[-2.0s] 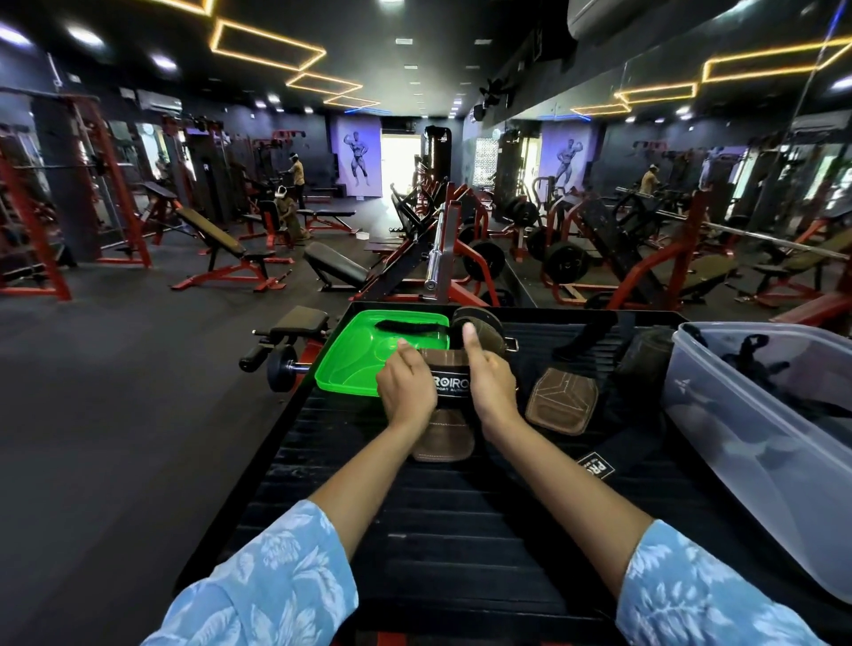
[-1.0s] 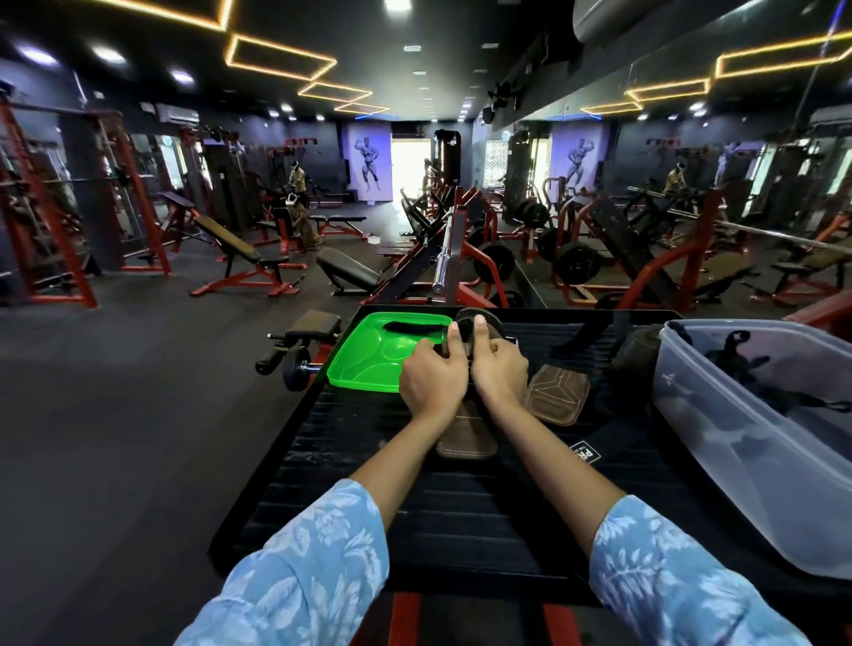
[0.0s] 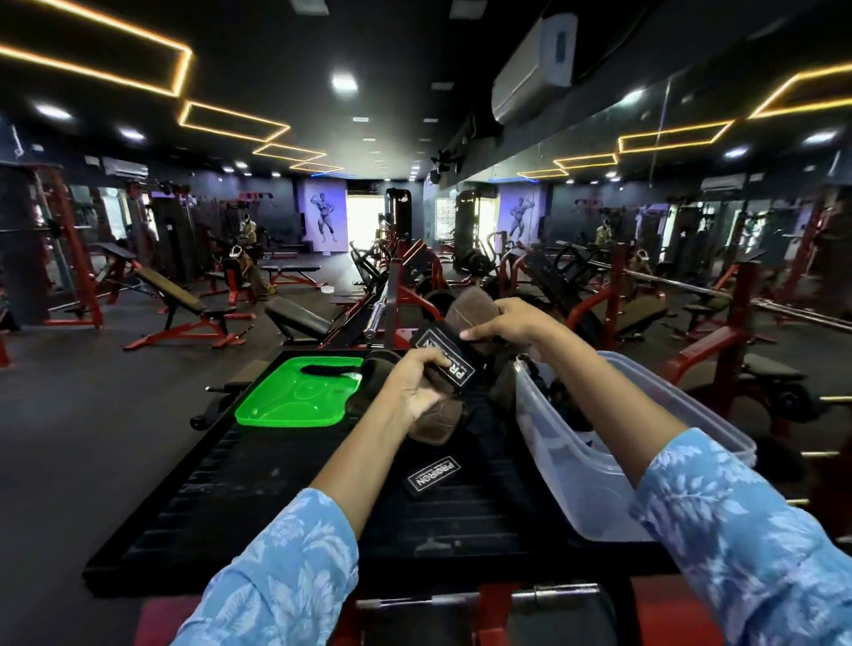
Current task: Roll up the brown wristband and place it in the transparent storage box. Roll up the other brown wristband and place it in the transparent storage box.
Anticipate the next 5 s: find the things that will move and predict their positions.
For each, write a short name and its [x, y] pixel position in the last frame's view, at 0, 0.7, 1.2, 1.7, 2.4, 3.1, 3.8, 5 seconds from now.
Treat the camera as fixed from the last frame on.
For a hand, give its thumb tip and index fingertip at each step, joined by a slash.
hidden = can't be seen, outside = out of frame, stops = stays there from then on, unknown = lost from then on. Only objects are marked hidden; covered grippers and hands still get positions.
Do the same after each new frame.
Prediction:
brown wristband with black strap: [447, 362] [603, 402] [581, 422] [585, 423] [590, 429] stops
brown wristband with black strap: [446, 433] [446, 433] [446, 433] [446, 433] [436, 423] [437, 393] [424, 378] [411, 392]
left hand: [448, 370]/[458, 359] [553, 392]/[541, 382] [549, 398]/[538, 404] [548, 385]/[537, 399] [414, 437]/[424, 447] [398, 401]/[408, 403] [399, 379]/[414, 388] [382, 390]/[382, 386]
right hand: [457, 340]/[469, 329] [609, 394]/[606, 374] [591, 442]/[594, 418] [587, 420]/[584, 398] [442, 431]/[458, 429] [435, 393]/[444, 393] [445, 344]/[435, 343] [434, 360]/[432, 363]

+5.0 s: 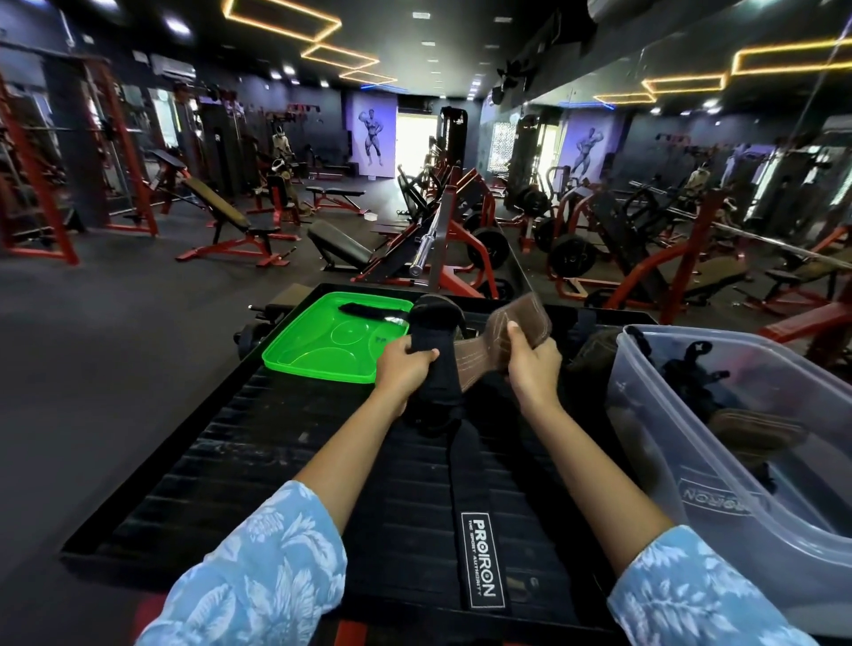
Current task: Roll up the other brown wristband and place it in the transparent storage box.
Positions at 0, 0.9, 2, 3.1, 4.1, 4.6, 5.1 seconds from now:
brown wristband with black strap: [473, 357] [439, 368] [453, 340] [430, 342] [414, 353] [456, 353] [458, 364]
left hand: [437, 352]/[439, 348] [433, 354]/[432, 350] [462, 347]/[471, 359] [420, 346]/[413, 343] [397, 355]/[407, 354] [438, 360]/[429, 348] [444, 371]/[449, 362]
right hand: [512, 323]/[507, 326] [444, 367]/[439, 364] [452, 353]/[471, 347] [472, 345]/[458, 307] [440, 365]/[429, 330] [494, 334]/[493, 323] [478, 325]/[474, 322]

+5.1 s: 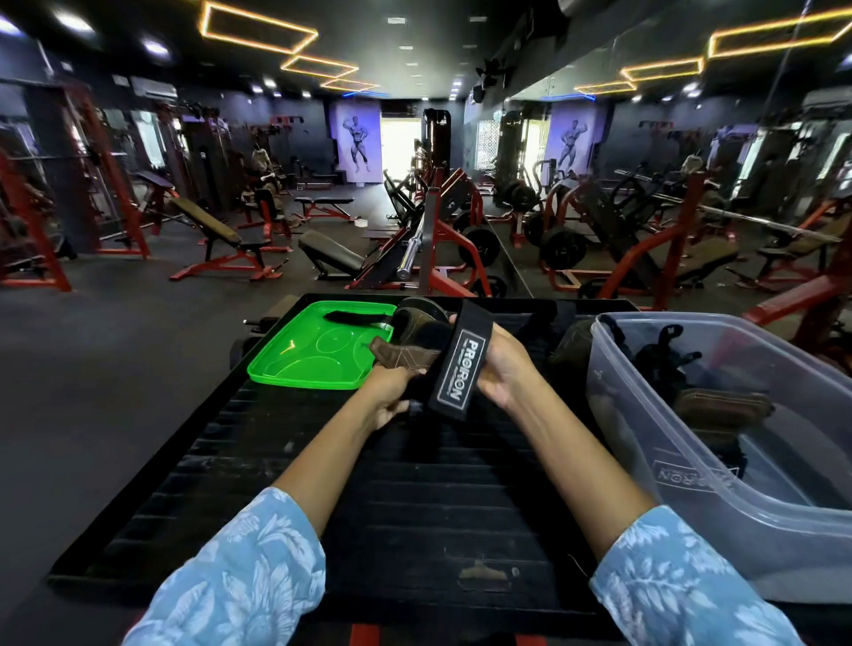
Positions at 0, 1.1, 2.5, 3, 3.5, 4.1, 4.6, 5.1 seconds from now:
brown wristband with black strap: [437, 364] [452, 349] [449, 367] [426, 354] [428, 358] [447, 358] [432, 353] [411, 355]
left hand: [425, 371]/[430, 362] [427, 354]/[434, 328] [438, 364]/[436, 349] [419, 351]/[406, 311] [419, 349]/[412, 302] [420, 384]/[420, 295] [412, 357]/[418, 328] [394, 361]/[400, 359]
right hand: [452, 324]/[447, 321] [473, 319]/[458, 326] [443, 373]/[457, 346] [453, 325]/[454, 308] [449, 337]/[436, 327] [448, 317]/[450, 343] [458, 309]/[453, 305] [462, 323]/[432, 298]

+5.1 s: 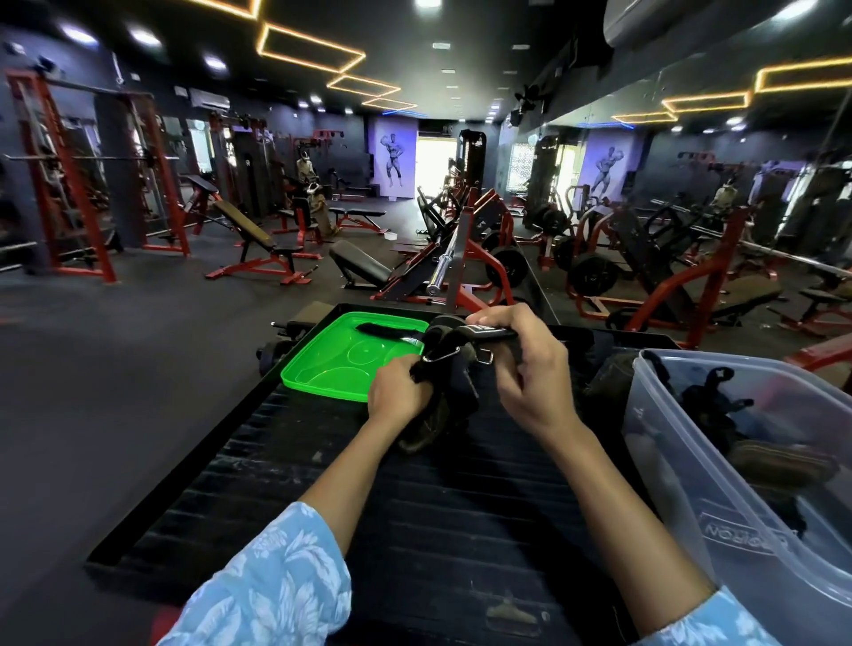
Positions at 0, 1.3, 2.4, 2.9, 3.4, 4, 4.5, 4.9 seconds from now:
brown wristband with black strap: [446, 376] [434, 386] [476, 350] [448, 350] [444, 348] [463, 350] [470, 348] [469, 356]
left hand: [426, 379]/[432, 378] [411, 391]/[413, 399] [466, 371]/[451, 347] [430, 338]/[429, 355] [441, 333]/[428, 355] [410, 328]/[468, 345] [457, 356]/[455, 349] [445, 347]/[463, 355]
right hand: [505, 349]/[475, 321] [508, 354]/[471, 326] [522, 335]/[518, 330] [532, 333]/[517, 333] [481, 370]/[477, 335] [463, 379]/[470, 344] [469, 358]/[483, 335] [480, 357]/[478, 361]

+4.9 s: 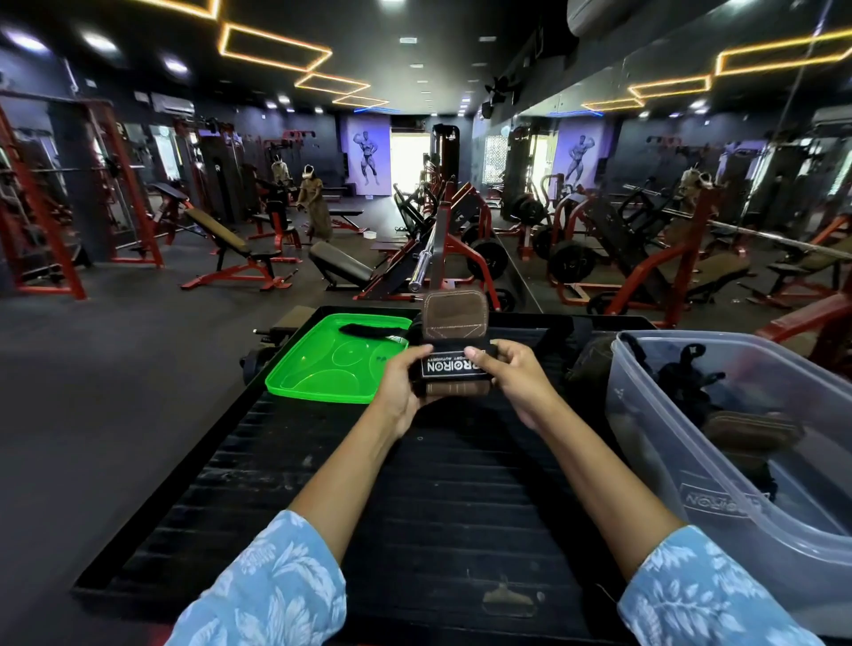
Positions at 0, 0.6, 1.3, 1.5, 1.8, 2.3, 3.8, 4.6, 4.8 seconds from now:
brown wristband with black strap: [739, 454] [739, 454] [739, 454] [739, 454] [739, 454] [739, 454] [740, 448] [717, 443] [717, 443]
brown wristband with black strap: [454, 350] [459, 381] [474, 414] [476, 424] [468, 395] [504, 386] outside outside outside
left hand: [430, 343]/[448, 350] [408, 349]/[432, 372] [435, 359]/[439, 389] [432, 367]/[438, 392] [401, 360]/[412, 378] [436, 352]/[462, 385] [830, 468]/[792, 366] [747, 490]/[717, 441] [738, 489]/[723, 443]
right hand: [465, 351]/[463, 355] [498, 331]/[462, 368] [450, 362]/[478, 371] [442, 370]/[476, 375] [511, 326]/[490, 370] [559, 333]/[522, 380] outside outside outside/[840, 446]

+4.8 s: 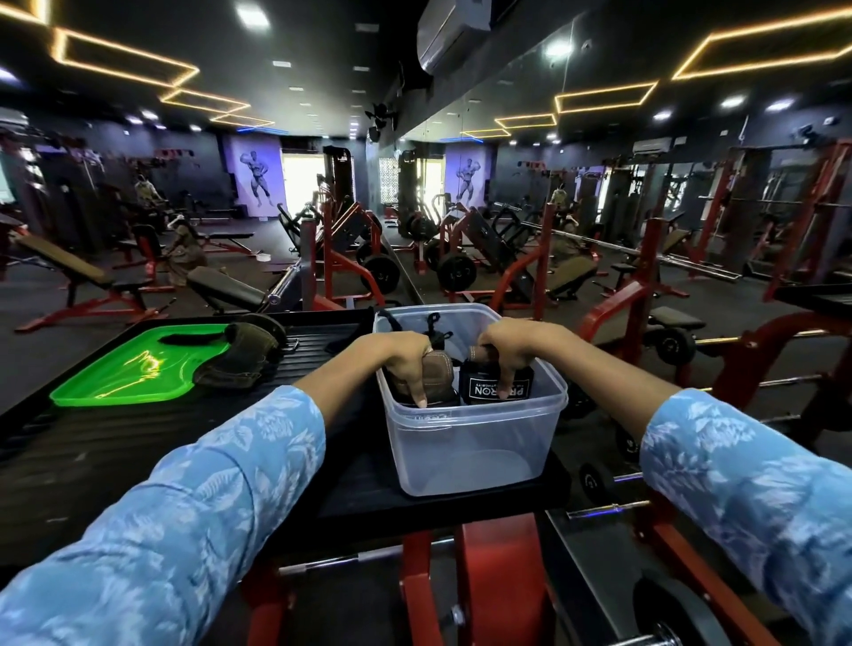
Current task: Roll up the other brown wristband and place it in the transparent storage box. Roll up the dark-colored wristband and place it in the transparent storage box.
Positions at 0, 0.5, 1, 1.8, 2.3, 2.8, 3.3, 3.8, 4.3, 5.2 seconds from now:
dark olive wristband with metal buckle: [242, 354] [242, 354] [242, 354] [242, 354] [242, 354] [242, 354] [254, 347] [268, 354] [236, 311] [240, 346]
left hand: [429, 407]/[423, 377] [428, 408]/[424, 381] [430, 405]/[423, 376] [438, 354]/[433, 347] [327, 330]/[328, 336] [203, 400]/[206, 404] [238, 353]/[214, 340] [248, 319]/[246, 325] [193, 270]/[188, 270] [171, 308]/[171, 315]
right hand: [502, 398]/[490, 366] [504, 402]/[479, 381] [494, 393]/[478, 365] [483, 331]/[485, 328] [341, 322]/[343, 330] [203, 401]/[231, 389] [207, 413]/[248, 386] [208, 413]/[248, 386] [198, 399]/[253, 378] [262, 340]/[255, 349]

